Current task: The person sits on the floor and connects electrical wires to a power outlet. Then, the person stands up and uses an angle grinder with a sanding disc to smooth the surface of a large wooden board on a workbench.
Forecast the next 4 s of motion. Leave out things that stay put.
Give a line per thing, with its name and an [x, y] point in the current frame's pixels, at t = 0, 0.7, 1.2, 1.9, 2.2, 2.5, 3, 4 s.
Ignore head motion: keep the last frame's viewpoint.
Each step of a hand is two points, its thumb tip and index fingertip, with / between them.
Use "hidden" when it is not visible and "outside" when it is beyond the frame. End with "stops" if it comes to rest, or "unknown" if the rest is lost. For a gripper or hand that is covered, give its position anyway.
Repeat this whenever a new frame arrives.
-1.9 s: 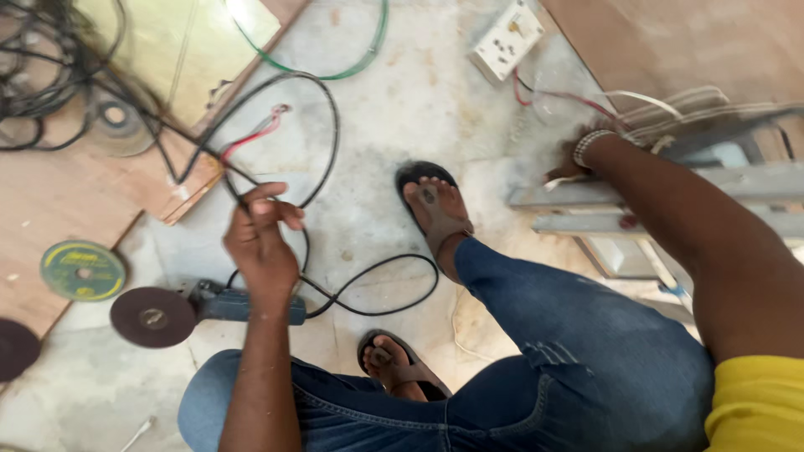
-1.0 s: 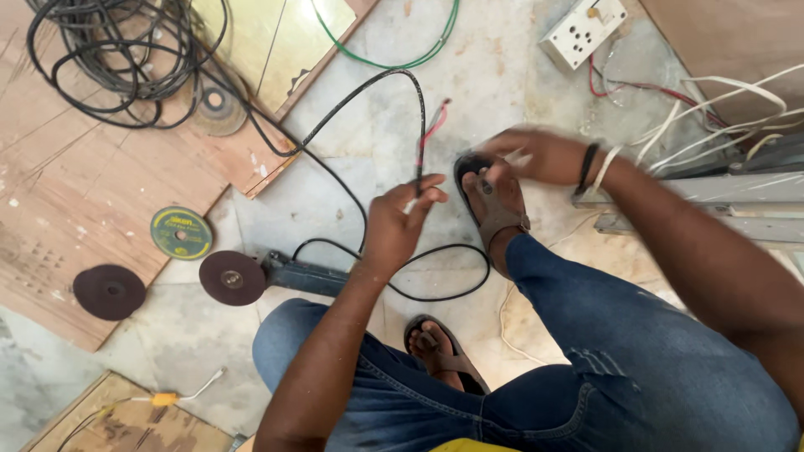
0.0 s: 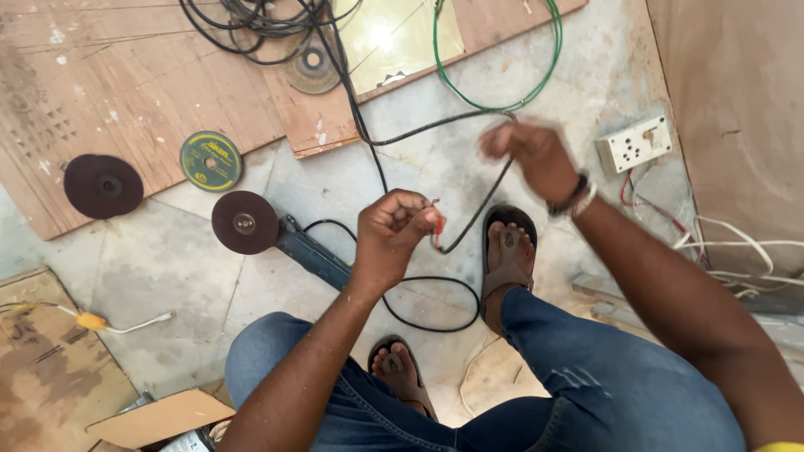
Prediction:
black power cord with red lead: [459, 117] [442, 175] [455, 172] [469, 71] [469, 11] outside outside outside
green wire: [496, 109] [496, 109] [447, 163] [428, 127] [462, 223] hidden hidden [544, 105]
left hand: [432, 213]/[430, 212] [378, 253]/[380, 249] [414, 206]/[437, 213] [489, 92]/[527, 87] [495, 84]/[539, 73] [469, 112]/[529, 27] [553, 117]/[577, 110] [628, 147]/[643, 140]
right hand: [497, 141]/[496, 152] [461, 42]/[460, 20] [564, 81]/[569, 84] [637, 121]/[645, 109] [573, 107]/[570, 99] [589, 101]/[560, 129] [605, 127]/[581, 129] [650, 147]/[655, 134]

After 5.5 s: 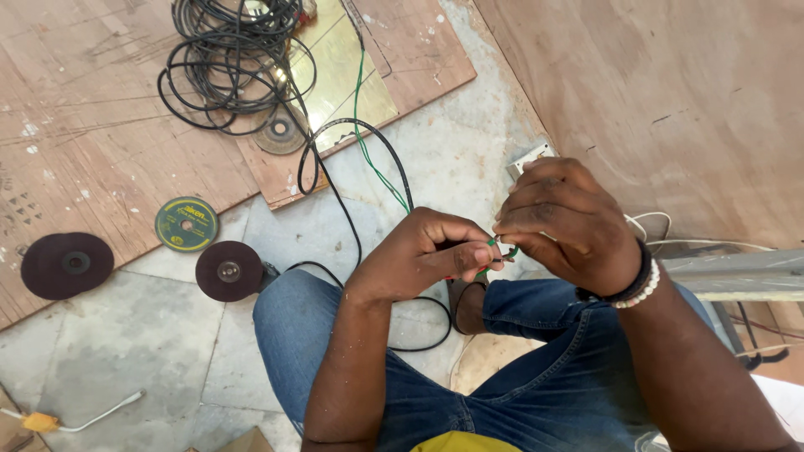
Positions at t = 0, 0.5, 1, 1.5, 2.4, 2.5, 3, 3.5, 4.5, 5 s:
black power cord with red lead: [345, 121] [353, 126] [353, 131] [350, 131] [342, 132] [340, 136] [328, 143] [323, 140] [334, 141] [336, 145]
green wire: [364, 151] [372, 156] [369, 151] [371, 154] [366, 155] [364, 155] [358, 163] [359, 162] [364, 134] [358, 135]
left hand: [489, 253]/[498, 261] [504, 259]/[500, 253] [482, 253]/[496, 259] [481, 256]/[487, 255] [474, 249]/[484, 260] [475, 250]/[479, 265] [467, 242]/[473, 260] [474, 256]/[470, 260] [463, 237]/[464, 245] [478, 246]/[475, 249]
right hand: [499, 243]/[501, 225] [507, 246]/[508, 241] [502, 238]/[502, 227] [502, 229]/[486, 245] [498, 257]/[493, 238] [496, 275]/[491, 239] [480, 252]/[480, 231] [480, 241]/[487, 239] [479, 250]/[465, 207] [483, 226]/[488, 228]

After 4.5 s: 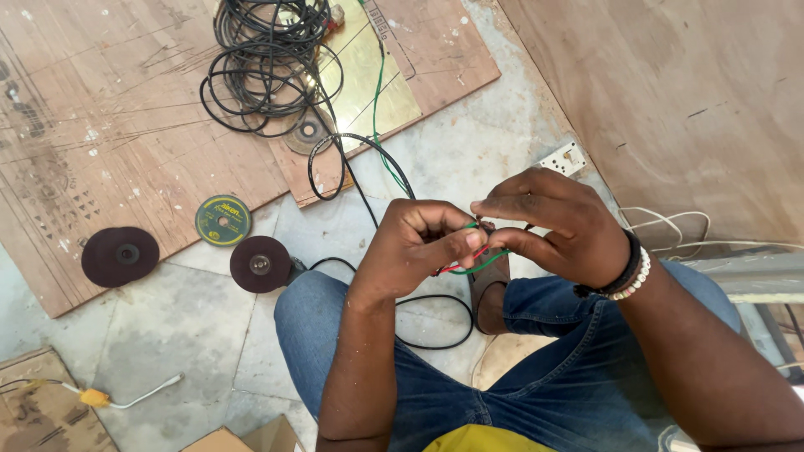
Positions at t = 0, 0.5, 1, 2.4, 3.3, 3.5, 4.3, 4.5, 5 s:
black power cord with red lead: [345, 136] [347, 139] [345, 138] [342, 144] [345, 153] [340, 145] [350, 151] stops
left hand: [475, 234]/[476, 242] [490, 244]/[488, 246] [483, 224]/[479, 223] [487, 232]/[481, 230] [480, 226]/[479, 231] [486, 228]/[482, 221] [470, 215]/[479, 238] stops
right hand: [491, 248]/[477, 203] [494, 223]/[500, 226] [500, 198]/[498, 215] [488, 201]/[483, 199] [490, 209]/[489, 208] [494, 204]/[495, 206] [489, 228]/[481, 197] [487, 230]/[482, 208] [482, 211]/[484, 203]

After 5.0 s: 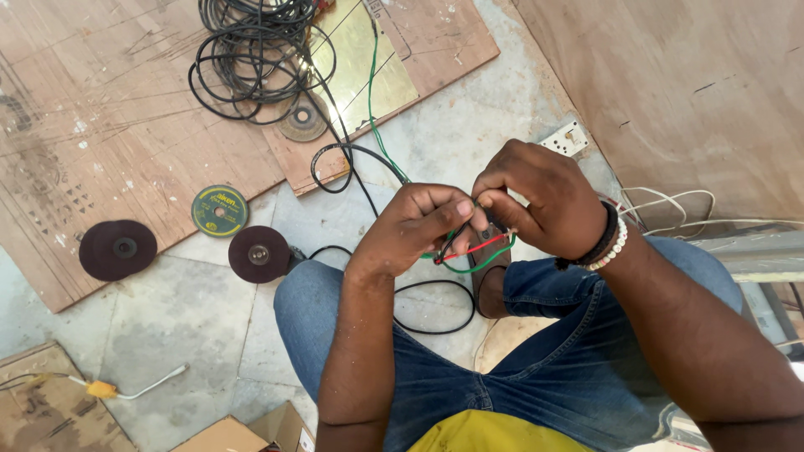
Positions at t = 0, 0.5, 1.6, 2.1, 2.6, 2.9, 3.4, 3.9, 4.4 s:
left hand: [467, 202]/[480, 225] [464, 202]/[477, 216] [477, 199]/[475, 184] [495, 214]/[491, 212] [495, 209]/[495, 211] [496, 207]/[494, 208] [492, 210]/[493, 221] [508, 225]/[493, 212] [477, 202]/[484, 213]
right hand: [481, 200]/[483, 192] [478, 186]/[473, 177] [487, 202]/[482, 185] [499, 210]/[501, 197] [508, 200]/[508, 192] [508, 194]/[510, 188] [503, 203]/[502, 198] [511, 187]/[511, 212] [493, 229]/[496, 180]

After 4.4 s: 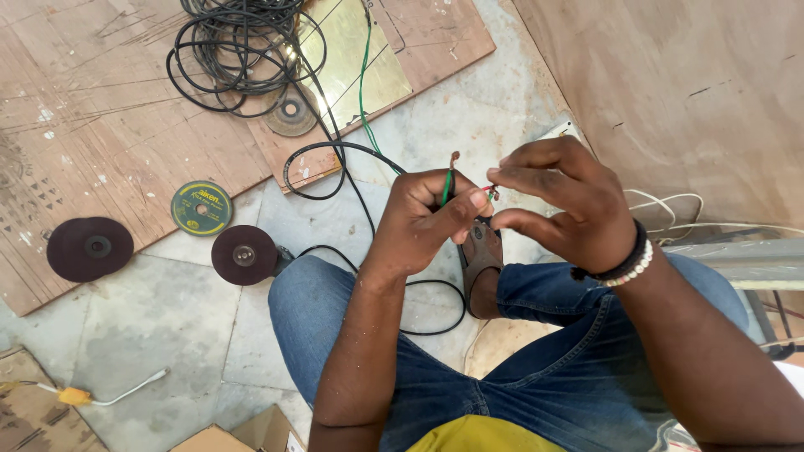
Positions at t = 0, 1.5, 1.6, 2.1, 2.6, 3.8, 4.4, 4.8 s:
black power cord with red lead: [329, 143] [318, 129] [318, 126] [321, 129] [315, 126] [315, 123] [299, 119] [290, 118]
green wire: [363, 116] [359, 114] [361, 113] [362, 113] [358, 102] [374, 86] [357, 92] [348, 77]
left hand: [476, 195]/[483, 207] [490, 187]/[482, 178] [474, 174]/[476, 179] [486, 187]/[478, 186] [465, 164]/[468, 181] [489, 149]/[471, 158] [479, 146]/[467, 159] [445, 148]/[447, 173]
right hand: [492, 225]/[497, 174] [514, 159]/[502, 192] [519, 165]/[500, 165] [508, 181]/[504, 197] [482, 180]/[493, 160] [490, 131]/[475, 157] [484, 136]/[483, 145] [467, 141]/[468, 153]

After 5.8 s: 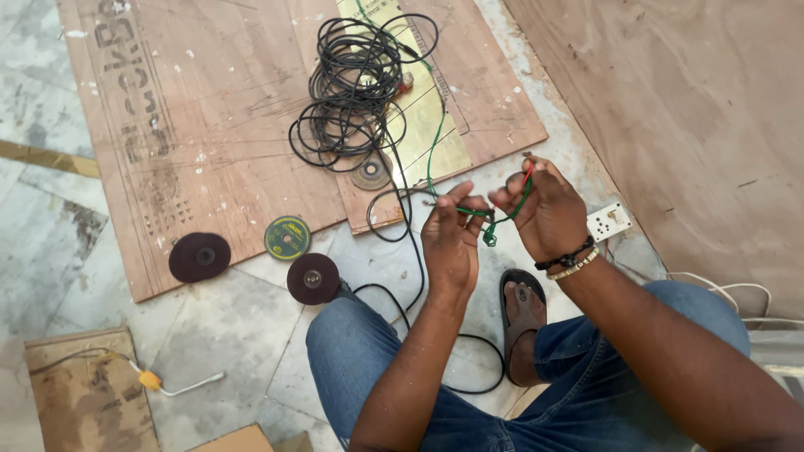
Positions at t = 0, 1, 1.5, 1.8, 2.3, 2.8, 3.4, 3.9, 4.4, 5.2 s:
black power cord with red lead: [400, 190] [400, 208] [392, 216] [393, 209] [480, 205] [518, 231] stops
green wire: [431, 157] [438, 164] [426, 169] [431, 159] [483, 193] [502, 214] [497, 212] stops
left hand: [443, 199]/[469, 186] [475, 211]/[476, 212] [476, 211]/[477, 209] [466, 199]/[465, 195] [579, 204]/[578, 198] [606, 299]/[596, 289] [584, 288]/[581, 274] stops
right hand: [536, 165]/[524, 168] [483, 213]/[486, 218] [490, 214]/[488, 229] [480, 225]/[481, 235] [605, 206]/[594, 214] [667, 224]/[663, 230] [649, 224]/[655, 226] [643, 217]/[652, 219] [637, 218]/[645, 222] [651, 219]/[656, 223]

